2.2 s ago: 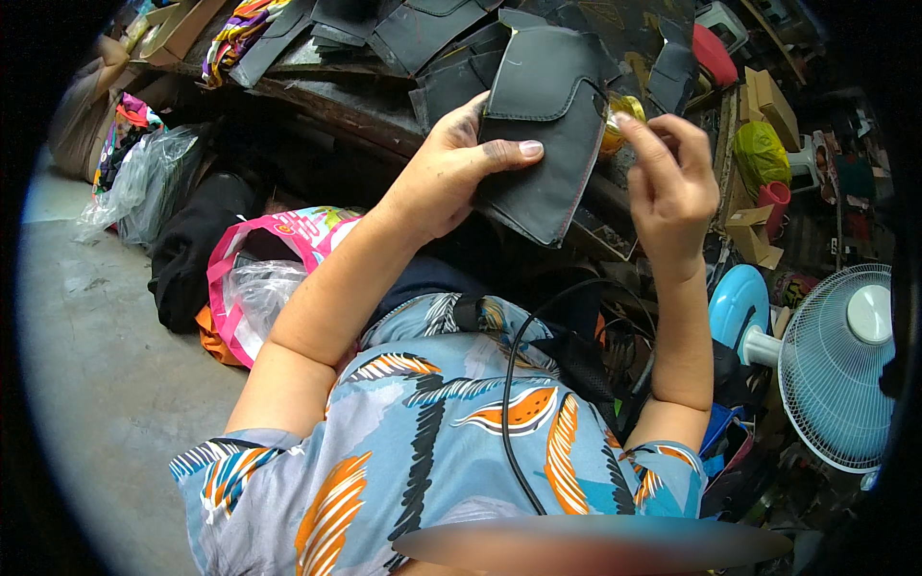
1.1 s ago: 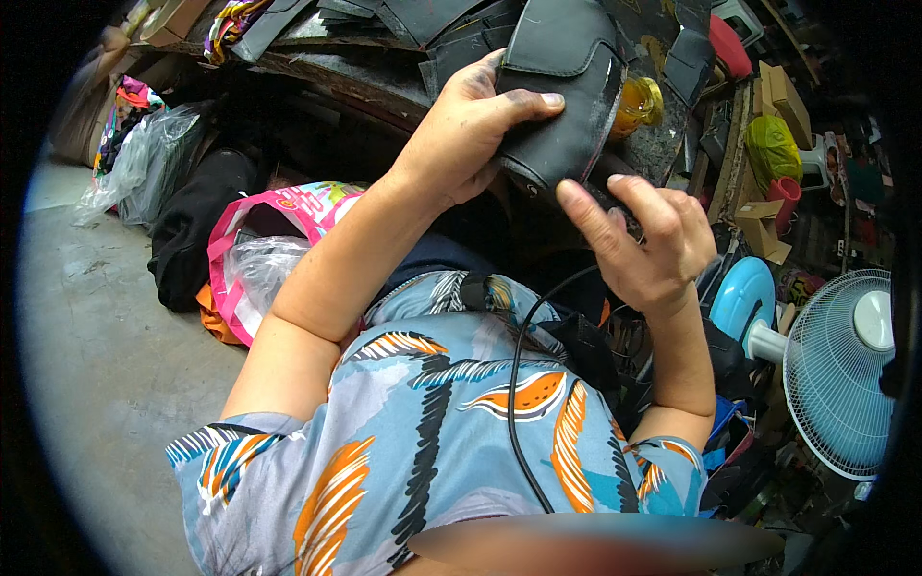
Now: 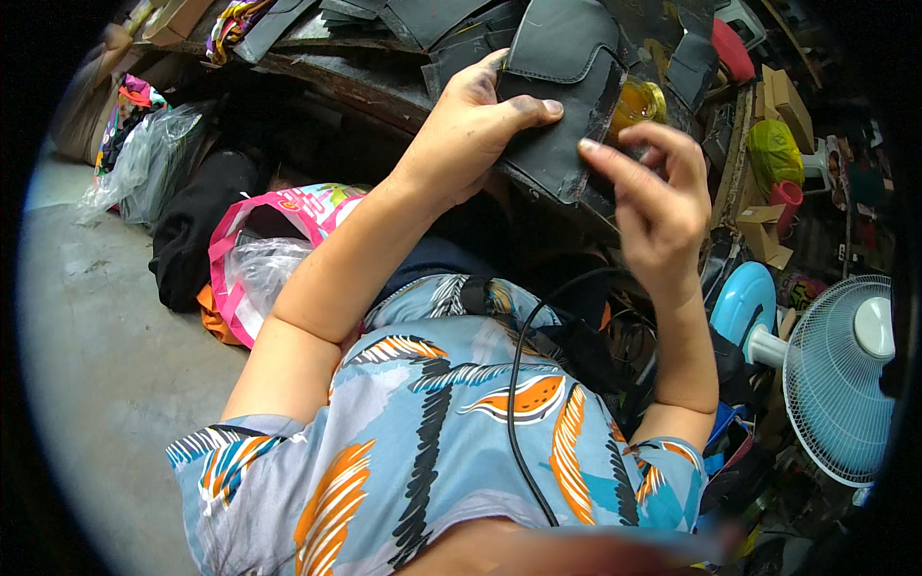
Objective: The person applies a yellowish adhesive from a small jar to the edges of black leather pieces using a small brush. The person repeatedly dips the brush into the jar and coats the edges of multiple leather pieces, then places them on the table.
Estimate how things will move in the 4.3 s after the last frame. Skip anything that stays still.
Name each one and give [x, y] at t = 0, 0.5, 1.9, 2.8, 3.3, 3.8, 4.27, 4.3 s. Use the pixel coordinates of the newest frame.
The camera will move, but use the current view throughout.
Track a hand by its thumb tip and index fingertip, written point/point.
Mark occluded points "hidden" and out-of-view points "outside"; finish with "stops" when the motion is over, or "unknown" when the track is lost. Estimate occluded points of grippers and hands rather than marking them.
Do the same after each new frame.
black stitched leather piece: [565, 94] [595, 90] [676, 40] [690, 34] stops
black stitched leather piece: [458, 58] [458, 58] [458, 58] [605, 35] [574, 20] [558, 123] stops
left hand: [561, 109]/[562, 70] [574, 136]/[574, 75] [542, 115]/[541, 78] [591, 69]/[585, 11] [564, 38]/[557, 35] [527, 131]/[539, 73] [532, 115]/[546, 56] [532, 112]/[546, 55]
right hand: [630, 190]/[593, 150] [664, 80]/[684, 43] [685, 28]/[723, 20] [665, 113]/[634, 96] [689, 141]/[658, 114] [671, 122]/[657, 55] [659, 132]/[639, 69] [657, 135]/[637, 71]

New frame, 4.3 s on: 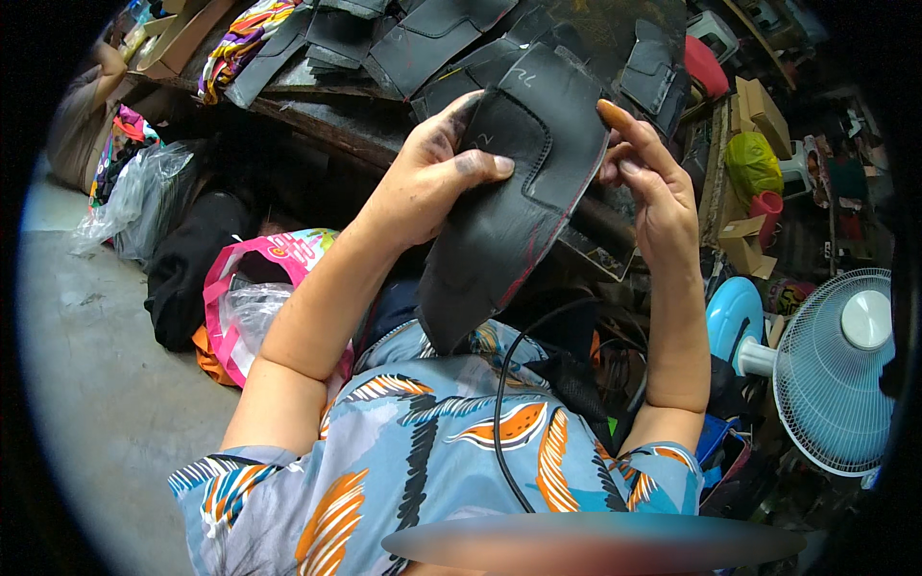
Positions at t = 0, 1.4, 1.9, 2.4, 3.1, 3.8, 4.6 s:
black stitched leather piece: [519, 192] [543, 179] [536, 192] [519, 176] [550, 129] [581, 149] [597, 135]
left hand: [505, 162]/[517, 103] [544, 130]/[549, 95] [535, 125]/[548, 93] [517, 121]/[522, 78] [545, 143]/[537, 88] [580, 134]/[575, 79] [601, 98]/[597, 64]
right hand: [627, 170]/[605, 109] [647, 145]/[614, 101] [634, 244]/[614, 129] [641, 173]/[638, 142] [669, 169]/[647, 139] [649, 171]/[640, 101] [618, 249]/[595, 190]

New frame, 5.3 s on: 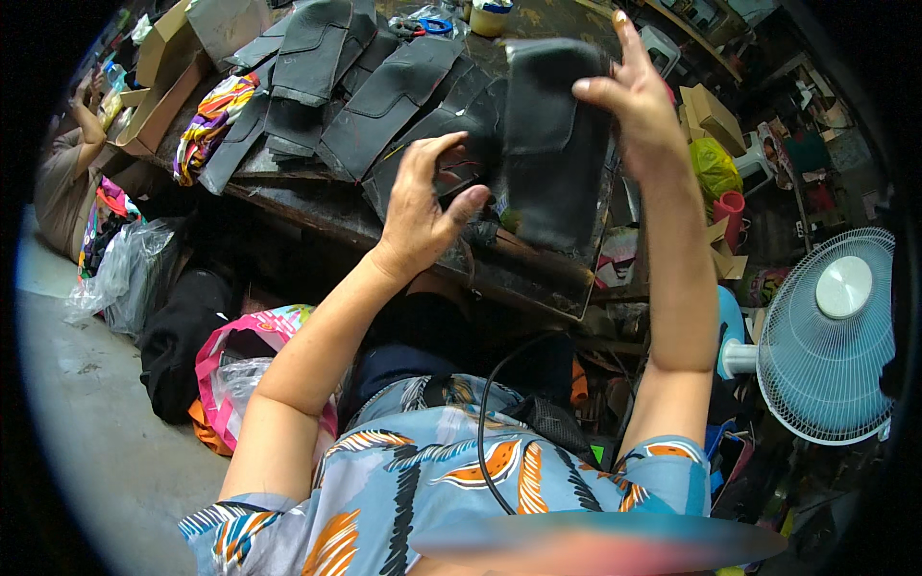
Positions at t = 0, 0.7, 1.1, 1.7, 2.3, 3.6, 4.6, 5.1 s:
black stitched leather piece: [555, 141] [566, 97] [554, 111] stops
black stitched leather piece: [454, 137] [454, 137] [454, 137] [460, 126] [471, 234] [453, 251] [442, 227] [450, 219]
left hand: [488, 191]/[465, 134] [472, 205]/[457, 158] [460, 187]/[445, 137] [465, 151]/[449, 87] [467, 246]/[443, 172] [464, 223]/[468, 191] [436, 168]/[435, 156] [437, 157]/[442, 149]
right hand: [581, 88]/[617, 25] [569, 84]/[594, 40] [588, 114]/[581, 86] [600, 200]/[574, 191] [527, 202]/[569, 125] [535, 242]/[510, 214] [559, 247]/[521, 228] [599, 196]/[570, 181]

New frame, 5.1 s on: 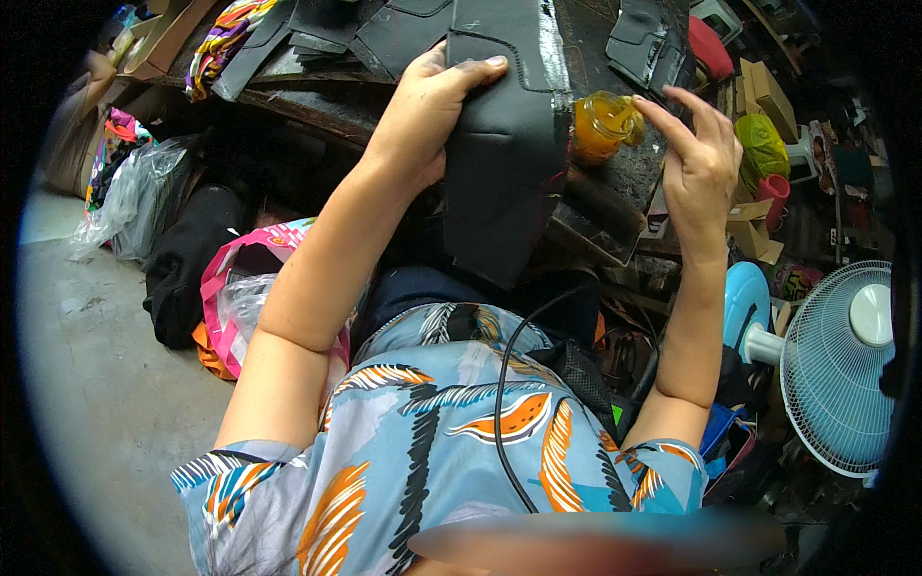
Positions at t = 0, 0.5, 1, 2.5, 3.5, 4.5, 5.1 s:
black stitched leather piece: [507, 130] [566, 123] [544, 158] [578, 117] [610, 66] [622, 20] [622, 20]
black stitched leather piece: [447, 66] [447, 66] [447, 66] [447, 66] [447, 66] [447, 66] [505, 48]
left hand: [498, 60]/[503, 54] [566, 95]/[571, 69] [567, 102]/[562, 67] [600, 106]/[597, 38] [553, 115]/[532, 37] [530, 126]/[534, 87] [511, 56]/[496, 5]
right hand: [667, 139]/[639, 116] [610, 158]/[647, 81] [672, 175]/[637, 78] [655, 175]/[638, 116] [667, 14]/outside [655, 10]/outside [650, 126]/[620, 112]

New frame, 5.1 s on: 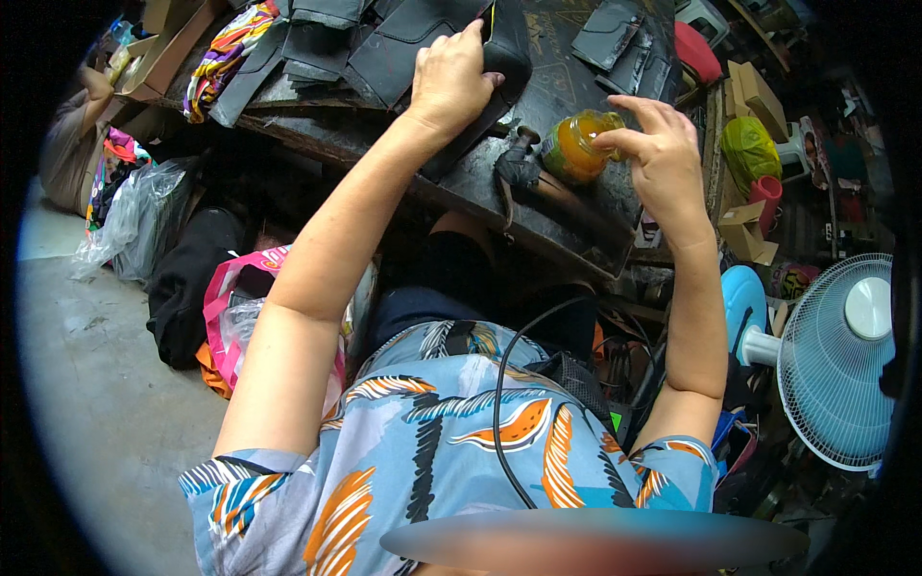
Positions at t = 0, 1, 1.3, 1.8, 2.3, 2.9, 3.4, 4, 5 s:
black stitched leather piece: [490, 72] [487, 192] [489, 193] [489, 191] [482, 185] [523, 158] [496, 175] [506, 187] [561, 156]
left hand: [499, 77]/[482, 26] [496, 152]/[492, 109] [495, 163]/[490, 111] [495, 144]/[496, 96] [479, 108]/[480, 85] [530, 156]/[521, 115] [499, 133]/[503, 99] [510, 122]/[520, 90] [575, 182]/[572, 122]
right hand: [636, 139]/[606, 128] [575, 156]/[591, 83] [601, 142]/[592, 98] [593, 174]/[566, 127] [555, 229]/[516, 204] [566, 185]/[601, 107] [649, 144]/[618, 126] [618, 168]/[612, 102] [622, 162]/[626, 110]

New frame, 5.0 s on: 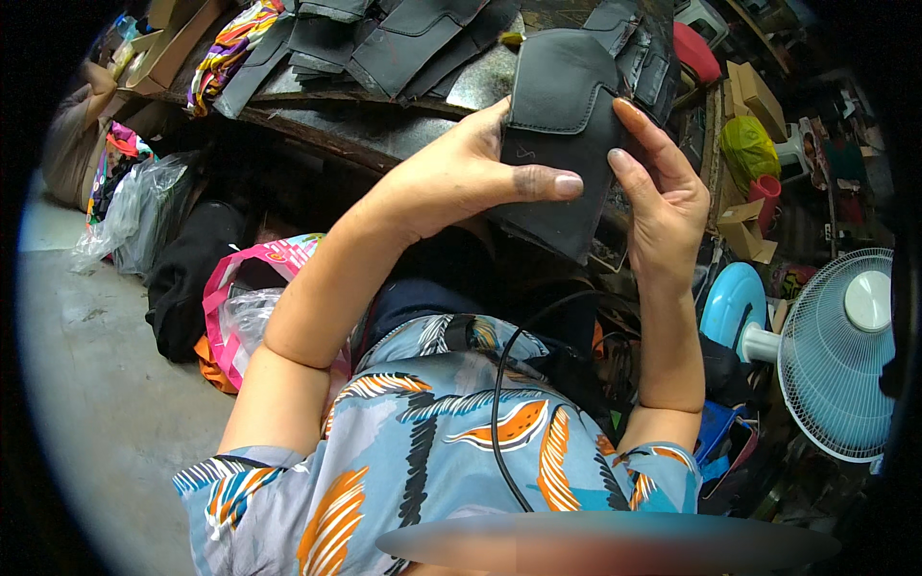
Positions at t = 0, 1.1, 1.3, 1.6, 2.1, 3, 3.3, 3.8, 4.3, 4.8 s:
black stitched leather piece: [558, 141] [549, 119] [551, 123] [549, 119] [555, 123] [597, 12] [604, 33] stops
black stitched leather piece: [411, 35] [411, 35] [411, 35] [411, 35] [411, 35] [411, 35] [411, 35] [411, 35] [432, 29] [469, 55]
left hand: [571, 165]/[568, 111] [557, 106]/[562, 84] [561, 126]/[567, 90] [564, 133]/[566, 93] [567, 126]/[572, 92] [503, 149]/[509, 106] [503, 154]/[507, 113] [510, 147]/[514, 107] [465, 29]/outside [494, 130]/[433, 32]
right hand: [617, 149]/[620, 100] [542, 322]/[549, 228] [615, 236]/[619, 180] [608, 192]/[587, 182] [584, 228]/[557, 228] outside [617, 1]/outside [634, 30]/outside [639, 141]/[605, 126] [670, 165]/[647, 141]

